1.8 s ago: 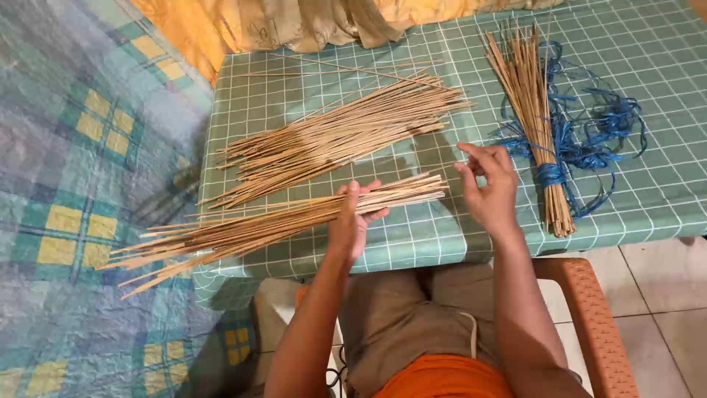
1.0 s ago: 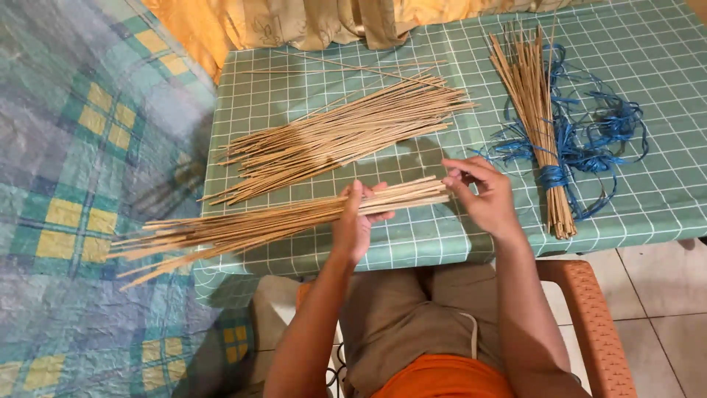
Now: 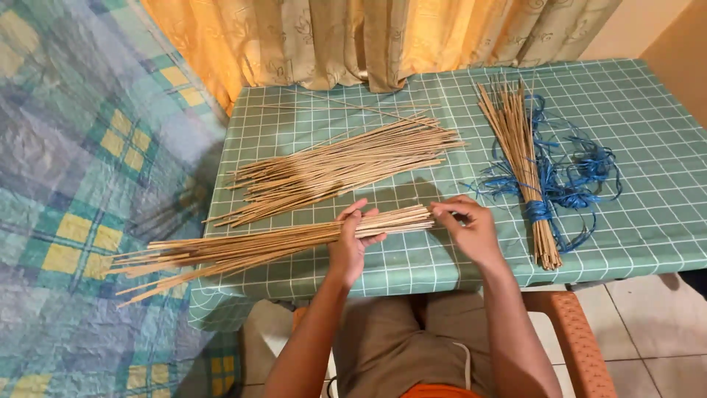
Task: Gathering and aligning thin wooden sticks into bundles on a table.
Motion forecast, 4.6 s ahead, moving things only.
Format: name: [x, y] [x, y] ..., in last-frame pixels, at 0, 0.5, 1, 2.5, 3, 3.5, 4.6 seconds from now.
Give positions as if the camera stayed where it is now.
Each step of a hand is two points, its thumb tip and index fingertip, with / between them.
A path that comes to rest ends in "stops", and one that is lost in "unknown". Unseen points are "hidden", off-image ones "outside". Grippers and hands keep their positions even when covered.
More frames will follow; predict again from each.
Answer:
long bundle of thin wooden sticks: [276, 241] [283, 241] [288, 240] [287, 236] [287, 240] [292, 240] [294, 238]
single flat wooden stick: hidden hidden hidden [352, 213] [357, 214] [368, 212] [366, 213]
left hand: [357, 212]/[364, 201] [364, 215]/[370, 205] [365, 215]/[372, 209] [372, 215]/[375, 199] [369, 214]/[375, 206] [365, 214]/[370, 207] [362, 216]/[368, 209]
right hand: [436, 212]/[432, 206] [472, 186]/[465, 183] [426, 169]/[422, 164] [447, 205]/[441, 203] [447, 204]/[451, 189] [454, 201]/[459, 182] [459, 196]/[462, 194]

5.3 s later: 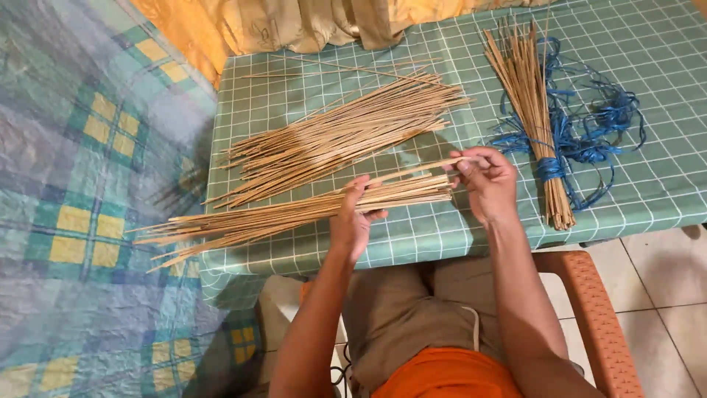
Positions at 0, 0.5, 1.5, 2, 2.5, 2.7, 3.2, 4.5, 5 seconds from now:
long bundle of thin wooden sticks: [296, 212] [299, 212] [302, 211] [297, 215] [300, 215] [303, 214] [301, 216] [288, 221] [284, 222]
left hand: [360, 185]/[367, 178] [363, 187]/[371, 178] [365, 187]/[372, 180] [359, 186]/[367, 180] [352, 186]/[367, 187] [348, 184]/[365, 188] [347, 183]/[362, 188] [341, 181]/[355, 186] [346, 179]/[360, 186]
right hand: [459, 162]/[464, 153] [468, 165]/[475, 157] [468, 161]/[476, 154] [459, 160]/[471, 154] [460, 162]/[475, 158] [457, 163]/[471, 158] [447, 166]/[452, 162] [451, 179]/[435, 168] [458, 173]/[444, 162]

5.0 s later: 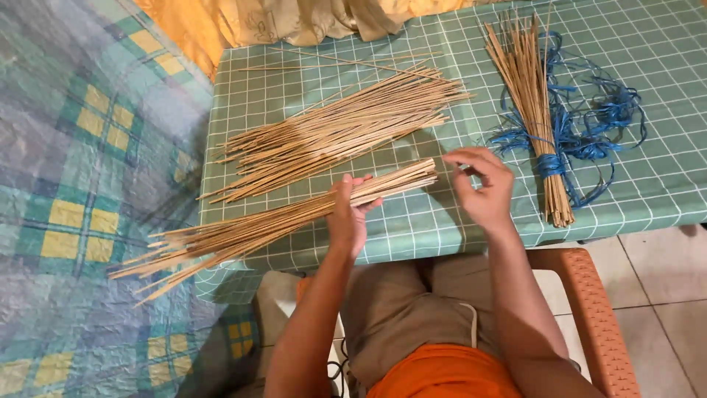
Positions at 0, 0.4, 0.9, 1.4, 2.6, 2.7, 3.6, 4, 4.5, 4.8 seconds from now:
long bundle of thin wooden sticks: [282, 220] [263, 236] [262, 229] [263, 227] [277, 216] [274, 215] [285, 210] [276, 224] [273, 221] [268, 222]
left hand: [345, 176]/[359, 183] [352, 176]/[366, 184] [355, 176]/[367, 185] [352, 175]/[364, 182] [345, 178]/[356, 184] [344, 180]/[355, 186] [347, 181]/[359, 176] [349, 178]/[354, 164] [354, 179]/[370, 184] [352, 177]/[366, 183]
right hand: [459, 171]/[444, 160] [414, 183]/[428, 171] [424, 182]/[426, 179] [416, 188]/[426, 182] [452, 170]/[451, 170] [463, 161]/[457, 155] [434, 119]/[424, 115] [464, 148]/[448, 149] [422, 171]/[421, 160] [419, 171]/[454, 134]

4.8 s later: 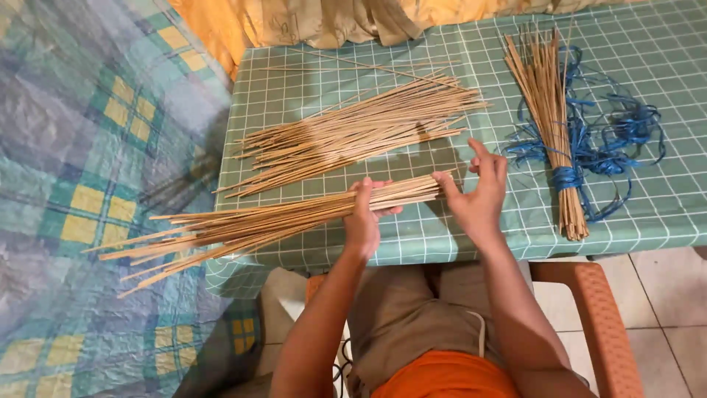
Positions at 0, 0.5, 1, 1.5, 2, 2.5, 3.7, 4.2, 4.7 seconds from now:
long bundle of thin wooden sticks: [283, 218] [282, 215] [282, 221] [289, 222] [292, 220] [292, 222] [325, 216] [306, 220] [276, 235]
strand of blue plastic string: hidden hidden hidden hidden hidden hidden [654, 123] [681, 42] [571, 77]
left hand: [367, 178]/[380, 185] [358, 177]/[371, 185] [345, 177]/[363, 183] [345, 177]/[360, 181] [345, 178]/[358, 181] [345, 180]/[358, 185] [353, 190]/[363, 193] [352, 187]/[364, 190] [348, 189]/[364, 197]
right hand: [434, 176]/[471, 141] [427, 181]/[443, 153] [426, 179]/[469, 144] [426, 178]/[489, 140] [426, 180]/[469, 147] [420, 182]/[465, 147] [672, 125]/[700, 144] outside unknown

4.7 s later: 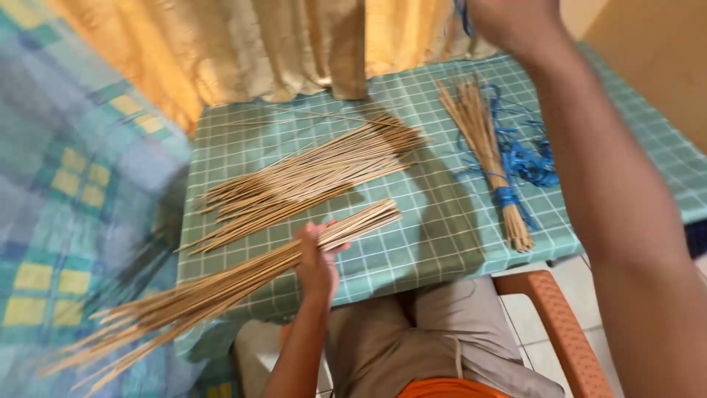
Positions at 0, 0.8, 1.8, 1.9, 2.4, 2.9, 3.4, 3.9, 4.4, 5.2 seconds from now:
long bundle of thin wooden sticks: [237, 282] [279, 251] [288, 249] [288, 248] [280, 245] [289, 237] [266, 237] [283, 246] [310, 242] [291, 248]
strand of blue plastic string: [489, 110] [371, 161] [364, 164] [366, 168] [392, 175] [414, 130] [432, 120] [434, 159] [369, 210] [372, 196]
left hand: [308, 227]/[324, 233] [315, 220]/[328, 226] [328, 226]/[343, 235] [328, 227]/[343, 235] [333, 228]/[343, 235] [360, 237]/[367, 247] [337, 227]/[350, 220] [322, 229]/[338, 237] [367, 247]/[381, 243] [323, 232]/[336, 240]

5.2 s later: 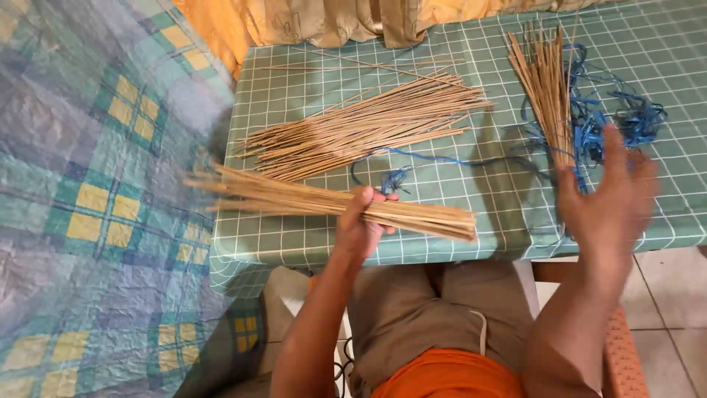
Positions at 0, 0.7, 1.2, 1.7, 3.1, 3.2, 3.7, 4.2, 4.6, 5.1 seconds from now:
long bundle of thin wooden sticks: [334, 203] [315, 207] [289, 201] [244, 216] [272, 184] [233, 199] [248, 189] [247, 186] [272, 175] [322, 180]
strand of blue plastic string: [425, 158] [419, 161] [413, 198] [397, 179] [392, 187] [383, 160] [409, 156] [417, 178] [422, 183] [429, 194]
left hand: [368, 190]/[380, 201] [361, 179]/[377, 185] [372, 182]/[376, 191] [374, 159]/[378, 164] [357, 164]/[360, 177] [348, 150]/[355, 157] [391, 140]/[396, 146] [402, 162]/[406, 169] [405, 162]/[406, 170] [392, 169]/[395, 174]
right hand: [558, 164]/[606, 127] [401, 209]/[403, 224] [436, 176]/[425, 175] [436, 207]/[430, 215] [442, 182]/[424, 175] [434, 219]/[422, 215] [452, 217]/[446, 212] [449, 232]/[450, 230] [446, 242]/[450, 244] [438, 232]/[428, 225]

